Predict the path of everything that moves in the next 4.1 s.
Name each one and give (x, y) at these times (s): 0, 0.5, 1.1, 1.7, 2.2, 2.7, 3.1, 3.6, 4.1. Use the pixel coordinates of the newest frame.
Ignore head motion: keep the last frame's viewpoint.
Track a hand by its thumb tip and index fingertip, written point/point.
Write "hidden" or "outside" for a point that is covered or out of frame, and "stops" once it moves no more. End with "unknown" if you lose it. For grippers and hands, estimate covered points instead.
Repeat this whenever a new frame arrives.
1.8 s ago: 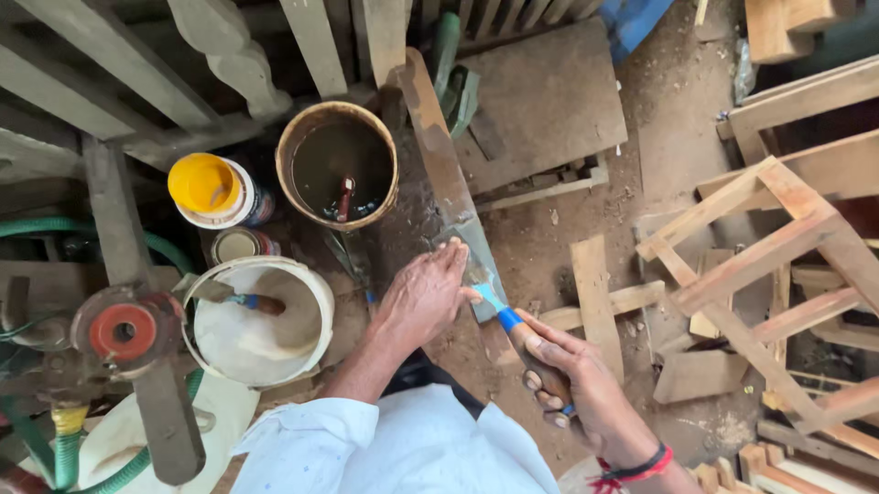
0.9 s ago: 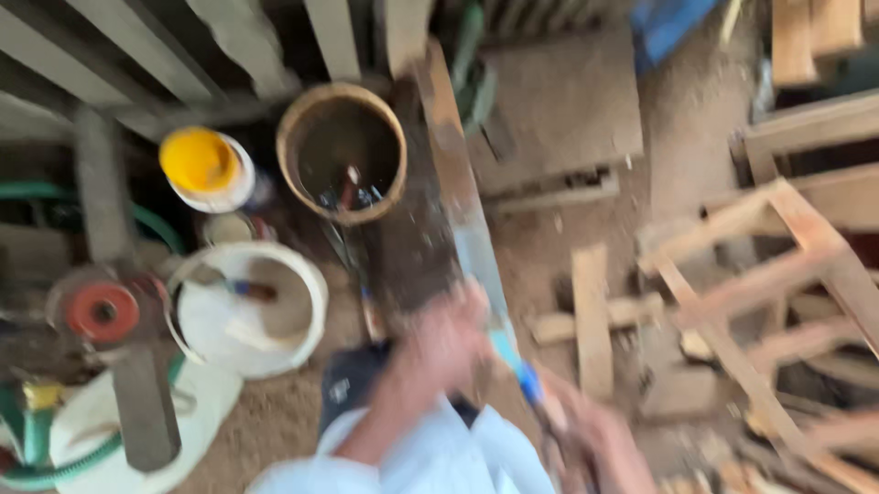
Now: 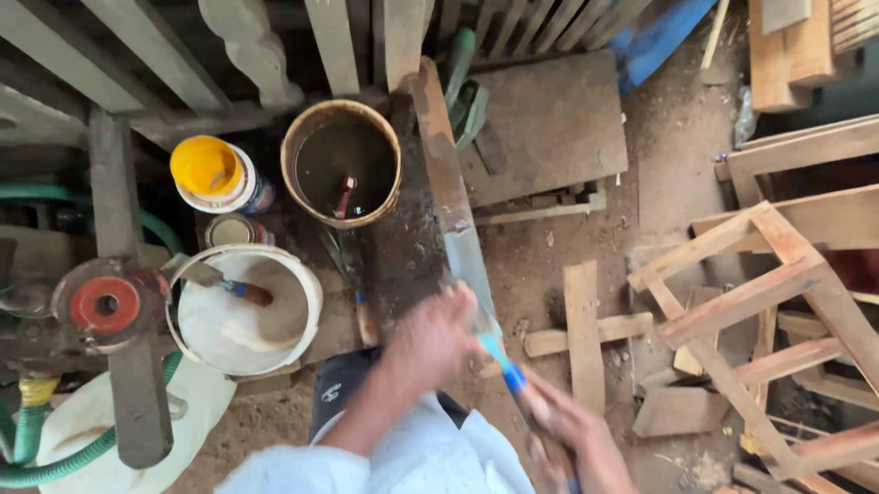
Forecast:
wide chisel with wood and blue handle: (508, 370) (505, 330) (511, 330) (478, 401) (433, 292) (408, 257) (384, 252) (399, 281) (405, 247)
left hand: (467, 353)/(465, 330) (475, 309)/(463, 260) (469, 299)/(451, 242) (403, 281)/(415, 285) (329, 155)/(353, 172) (342, 120)/(348, 139) (348, 239)/(375, 194) (331, 168)/(326, 159) (347, 225)/(366, 193)
right hand: (536, 385)/(519, 356) (539, 369)/(519, 345) (545, 368)/(521, 333) (525, 433)/(488, 386) (442, 318)/(443, 336) (412, 278)/(414, 302) (389, 270)/(394, 302) (406, 311)/(416, 285) (419, 310)/(423, 248)

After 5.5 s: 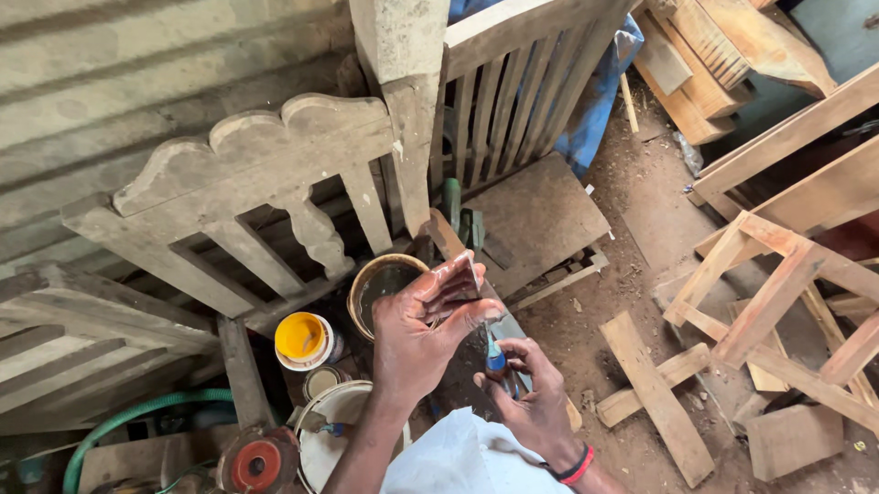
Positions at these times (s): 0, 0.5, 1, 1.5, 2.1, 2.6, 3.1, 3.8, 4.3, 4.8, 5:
wide chisel with wood and blue handle: (492, 350) (490, 355) (510, 355) (534, 357) (542, 357) (543, 360) (556, 334) (561, 334) (565, 334) (546, 342) (539, 350)
left hand: (490, 306)/(468, 258) (492, 299)/(469, 257) (516, 289)/(497, 268) (488, 267)/(504, 293) (509, 287)/(517, 290) (503, 290)/(514, 298) (498, 304)/(496, 282) (502, 307)/(500, 284) (497, 303)/(493, 291) (519, 304)/(505, 295) (522, 308)/(511, 295)
right hand: (478, 376)/(495, 348) (477, 388)/(493, 354) (508, 362)/(484, 358) (520, 366)/(509, 343) (529, 362)/(512, 341) (527, 370)/(512, 345) (545, 349)/(554, 317) (543, 349)/(554, 323) (546, 345)/(559, 319) (532, 353)/(533, 329) (520, 361)/(517, 340)

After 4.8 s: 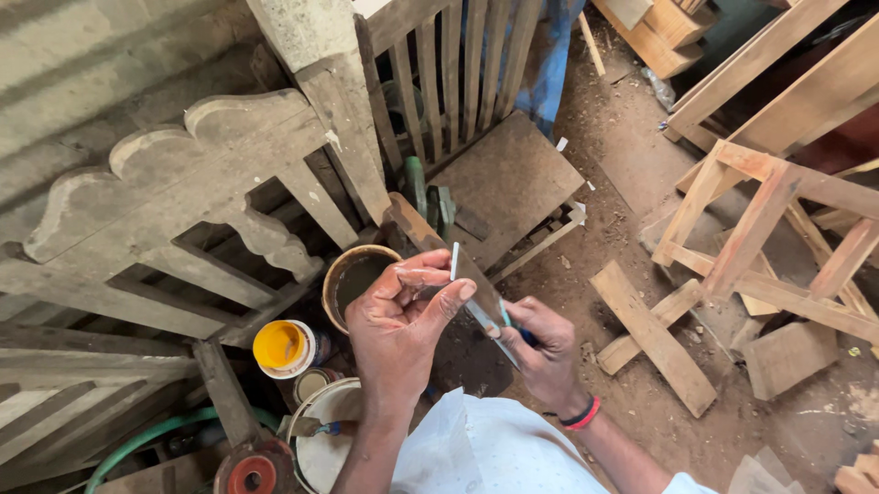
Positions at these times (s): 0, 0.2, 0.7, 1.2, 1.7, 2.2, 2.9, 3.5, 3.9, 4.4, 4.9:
wide chisel with wood and blue handle: (503, 320) (496, 328) (493, 338) (490, 336) (478, 337) (392, 339) (236, 449) (234, 447) (243, 437) (246, 437) (280, 398)
left hand: (464, 287)/(450, 279) (468, 290)/(456, 278) (474, 290)/(460, 283) (453, 279)/(437, 260) (421, 268)/(423, 264) (285, 284)/(287, 271) (64, 489)/(98, 464) (56, 489)/(98, 462) (84, 461)/(97, 443) (84, 458)/(109, 443) (127, 406)/(152, 389)
right hand: (495, 332)/(494, 307) (484, 341)/(480, 320) (479, 350)/(472, 323) (489, 347)/(471, 335) (487, 337)/(462, 337) (399, 320)/(401, 343) (242, 415)/(265, 433) (240, 414)/(260, 431) (251, 404)/(270, 424) (252, 406)/(276, 427) (281, 373)/(311, 391)

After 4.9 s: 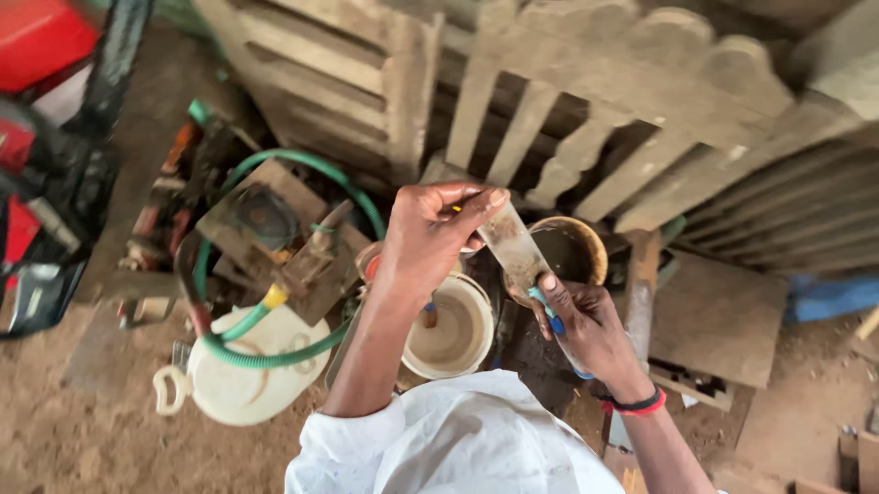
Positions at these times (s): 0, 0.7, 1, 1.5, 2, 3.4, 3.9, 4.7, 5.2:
wide chisel with wood and blue handle: (541, 296) (631, 377) (646, 398) (674, 413) (683, 421) outside outside outside (652, 489)
left hand: (500, 197)/(503, 199) (639, 266)/(642, 276) (685, 302)/(685, 307) (698, 318)/(705, 333) (689, 320)/(680, 340) (553, 295)/(559, 297) (589, 308)/(589, 303) (632, 493)/(631, 432) (623, 464)/(630, 438)
right hand: (546, 280)/(521, 307) (633, 348)/(573, 384) (644, 371)/(590, 405) (672, 386)/(611, 412) (673, 395)/(618, 415) outside outside outside outside

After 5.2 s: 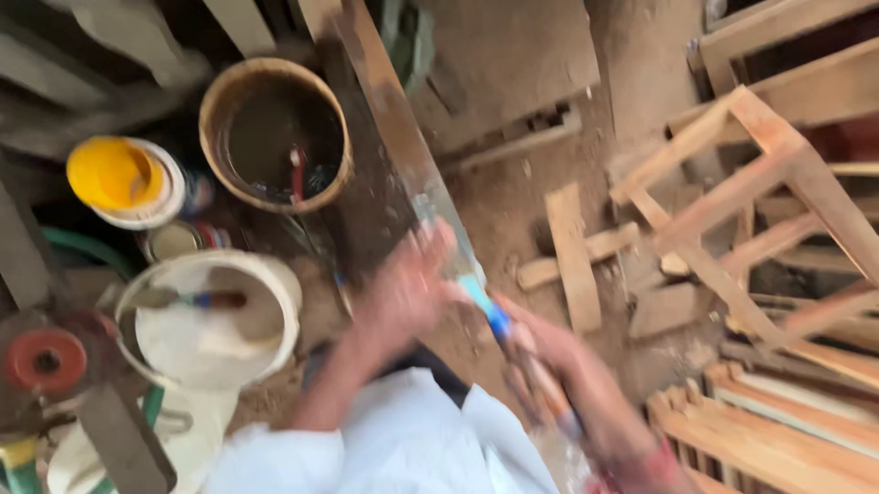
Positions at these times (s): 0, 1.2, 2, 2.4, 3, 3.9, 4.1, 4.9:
wide chisel with wood and blue handle: (494, 316) (465, 316) (558, 351) (562, 333) (517, 223) (470, 158) (457, 159) (482, 167)
gray rectangular sharpening stone: (446, 233) (446, 233) (468, 295) (442, 279) (422, 284) (375, 214) (372, 212) (399, 193)
left hand: (463, 305)/(461, 269) (439, 299)/(417, 241) (460, 334)/(477, 277) (421, 289)/(462, 257) (406, 307)/(415, 258) (407, 226)/(394, 219) (406, 226)/(391, 217) (401, 201)/(397, 184)
right hand: (532, 345)/(503, 327) (489, 351)/(468, 324) (573, 395)/(561, 347) (553, 393)/(544, 354) (487, 274)/(497, 253) (436, 211)/(460, 192) (432, 213)/(455, 193) (447, 203)/(476, 206)

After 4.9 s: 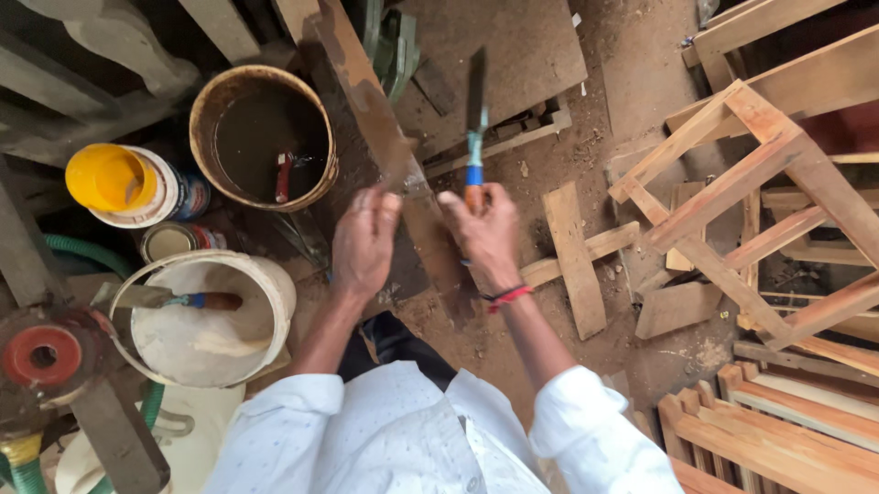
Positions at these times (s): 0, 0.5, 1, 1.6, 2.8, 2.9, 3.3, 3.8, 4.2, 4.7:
wide chisel with wood and blue handle: (474, 165) (541, 223) (528, 229) (542, 249) (488, 348) (488, 346) (481, 302) (479, 305) (495, 376) (491, 376)
gray rectangular sharpening stone: (390, 189) (440, 261) (437, 244) (435, 223) stops
left hand: (392, 197)/(390, 181) (415, 260)/(457, 241) (410, 257)/(451, 233) (306, 134)/(309, 131) (467, 333)/(449, 259) (469, 332)/(450, 257) (456, 300)/(432, 231) (451, 289)/(429, 227) (472, 353)/(446, 280) (470, 354)/(443, 282)
right hand: (440, 200)/(468, 203) (513, 247)/(523, 254) (504, 252)/(512, 255) (521, 288)/(533, 280) (528, 375)/(500, 345) (528, 379)/(505, 349) (528, 332)/(491, 313) (523, 334)/(490, 313) (523, 382)/(499, 358) (525, 394)/(502, 379)

